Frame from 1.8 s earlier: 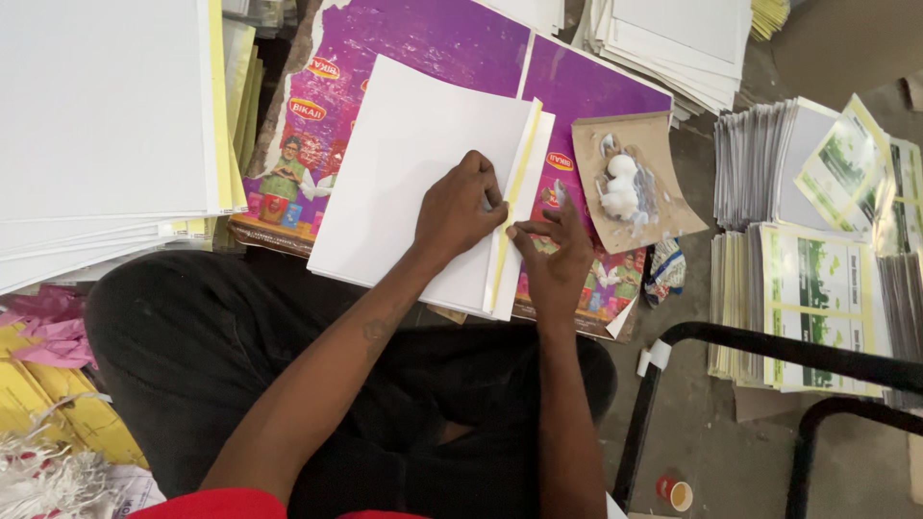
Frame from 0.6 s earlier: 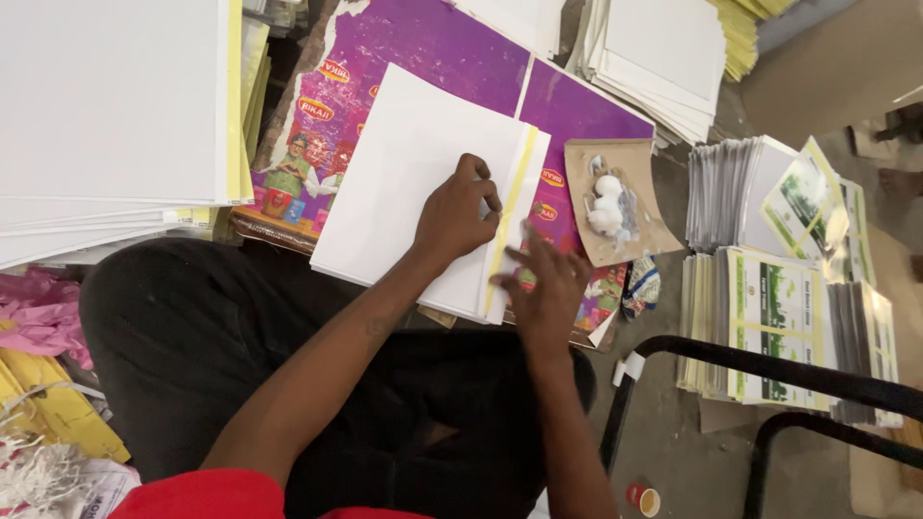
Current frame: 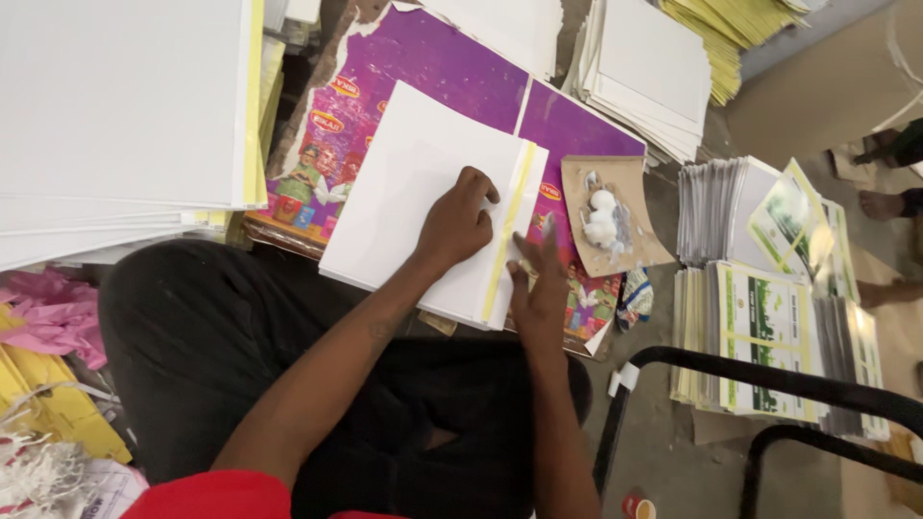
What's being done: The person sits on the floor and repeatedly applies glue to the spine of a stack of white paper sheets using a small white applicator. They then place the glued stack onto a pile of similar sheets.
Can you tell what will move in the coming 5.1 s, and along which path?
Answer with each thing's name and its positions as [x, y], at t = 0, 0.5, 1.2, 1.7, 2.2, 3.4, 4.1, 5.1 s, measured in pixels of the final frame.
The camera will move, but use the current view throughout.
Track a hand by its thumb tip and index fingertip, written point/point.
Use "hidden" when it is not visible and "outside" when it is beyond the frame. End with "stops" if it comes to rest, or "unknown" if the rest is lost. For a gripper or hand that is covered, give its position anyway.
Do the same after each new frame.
white paper sheet with yellow edge: [430, 202] [434, 199] [181, 67] [156, 87] [126, 109] stops
left hand: [482, 216]/[487, 200] [392, 190]/[352, 159] [119, 63]/[94, 24] [128, 111]/[108, 113] [168, 151]/[148, 97] [467, 225]/[484, 203] [499, 220]/[510, 203] [488, 218]/[506, 206]
right hand: [518, 264]/[556, 218] [551, 285]/[604, 274] [573, 310]/[626, 297] [626, 278]/[646, 247] [610, 269]/[612, 248] [605, 279]/[613, 253] [574, 153]/[565, 133] [511, 308]/[497, 285]

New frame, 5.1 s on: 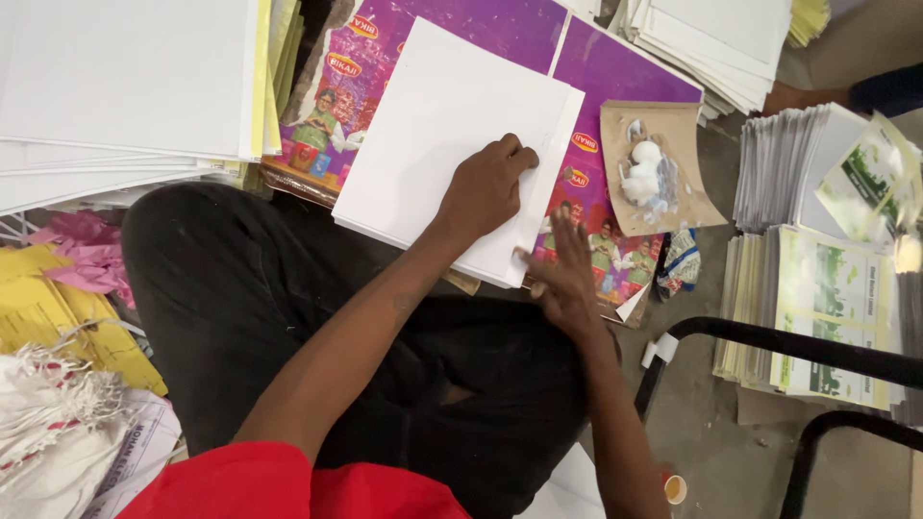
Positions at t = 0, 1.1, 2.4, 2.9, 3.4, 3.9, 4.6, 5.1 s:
white paper sheet with yellow edge: [459, 147] [459, 147] [446, 145] [453, 154] [453, 157] [471, 170] [173, 39] [126, 45]
left hand: [511, 177]/[531, 165] [533, 195]/[520, 190] [520, 187]/[524, 161] [522, 190]/[524, 167] [517, 173]/[526, 160] [428, 162]/[387, 130] [59, 35]/[55, 24] [419, 106]/[431, 80]
right hand: [530, 273]/[517, 249] [568, 267]/[601, 240] [556, 108]/[623, 46] [511, 245]/[580, 190] [515, 290]/[595, 252] [576, 289]/[661, 289] [578, 295]/[645, 278] [606, 222]/[631, 166]

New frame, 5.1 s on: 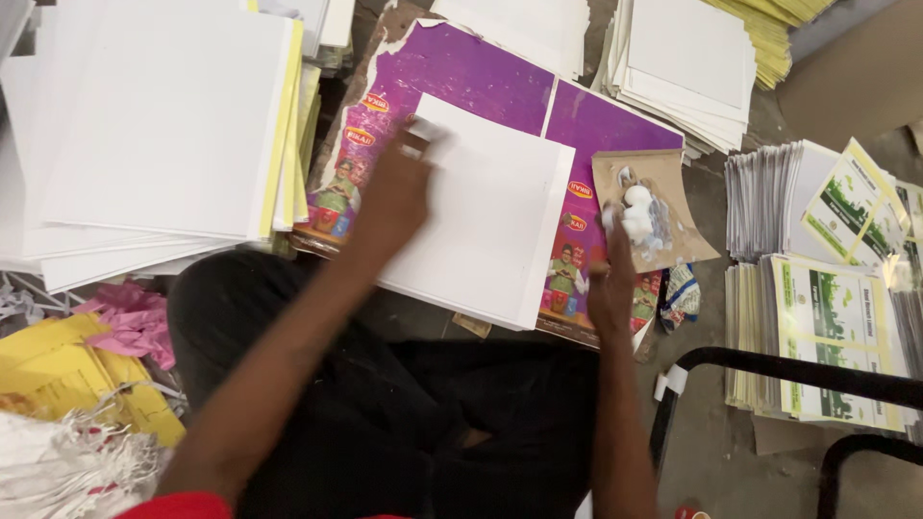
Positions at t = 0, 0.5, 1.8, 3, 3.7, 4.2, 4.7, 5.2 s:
left hand: [420, 168]/[430, 145] [515, 212]/[523, 197] [513, 213]/[524, 195] [526, 218]/[523, 196] [543, 240]/[512, 206] [545, 235]/[513, 205] stops
right hand: [598, 261]/[616, 209] [579, 171]/[572, 133] [602, 150]/[575, 130] [514, 355]/[512, 311] [559, 316]/[587, 285] [552, 258]/[594, 222] [539, 260]/[584, 228] [539, 258]/[572, 227]

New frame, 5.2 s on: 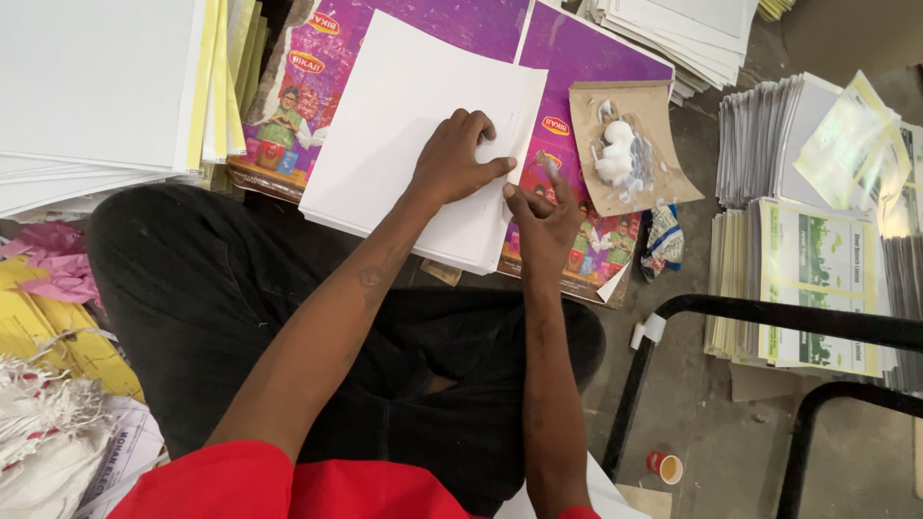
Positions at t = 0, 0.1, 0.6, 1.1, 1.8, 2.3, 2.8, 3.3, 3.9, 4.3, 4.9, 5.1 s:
white paper sheet with yellow edge: [425, 137] [426, 138] [426, 136] [422, 129] [419, 135] [420, 132] [426, 131] [444, 136] [437, 135] [256, 27] [193, 34] [119, 62]
left hand: [512, 167]/[485, 144] [512, 167]/[485, 144] [504, 161]/[486, 138] [501, 162]/[481, 144] [490, 162]/[474, 139] [485, 158]/[473, 140] [484, 158]/[479, 149] [394, 123]/[347, 91] [369, 117]/[345, 108] [195, 13]/outside [172, 91]/[164, 99] [164, 83]/[156, 96]
right hand: [506, 193]/[543, 160] [507, 193]/[542, 159] [516, 188]/[562, 149] [513, 181]/[561, 146] [519, 85]/[586, 32] [502, 146]/[562, 83] [467, 252]/[537, 201] [519, 277]/[593, 251] [543, 278]/[615, 262] [580, 280]/[638, 256] [663, 206]/[660, 161] [664, 198]/[655, 170]

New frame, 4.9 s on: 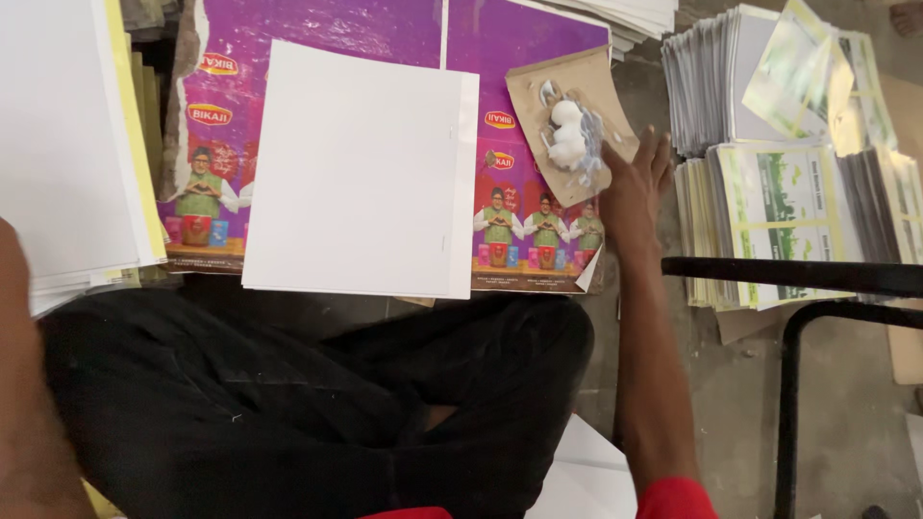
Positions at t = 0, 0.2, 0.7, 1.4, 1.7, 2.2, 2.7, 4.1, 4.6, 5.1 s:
white paper sheet with yellow edge: [50, 137] outside stops
left hand: [39, 224]/[34, 232] [24, 221]/[23, 232] [93, 232]/[83, 190] [422, 175]/[424, 165] [420, 177]/[424, 161] [416, 181]/[422, 163] [416, 182]/[425, 168] [474, 210]/[421, 173] [472, 198]/[418, 163] [451, 187]/[420, 171]
right hand: [617, 188]/[604, 142] [616, 175]/[601, 147] [630, 195]/[621, 161] [483, 82]/[472, 63] [477, 86]/[465, 78] [469, 218]/[453, 197] [480, 163]/[465, 140] [504, 279]/[533, 238] [502, 276]/[529, 231] [499, 227]/[538, 178]

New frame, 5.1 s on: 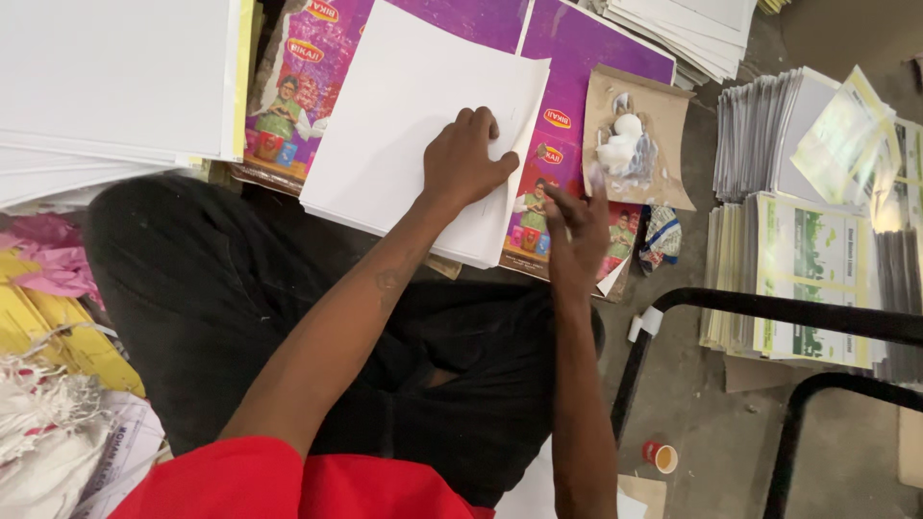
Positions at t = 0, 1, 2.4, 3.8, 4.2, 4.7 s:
left hand: [511, 161]/[488, 140] [510, 157]/[490, 153] [496, 157]/[493, 120] [408, 105]/[366, 65] [370, 111]/[346, 101] [245, 89]/[254, 82]
right hand: [548, 206]/[595, 170] [512, 187]/[568, 144] [532, 64]/[614, 11] [537, 252]/[632, 255] [548, 249]/[626, 251] [568, 253]/[630, 258]

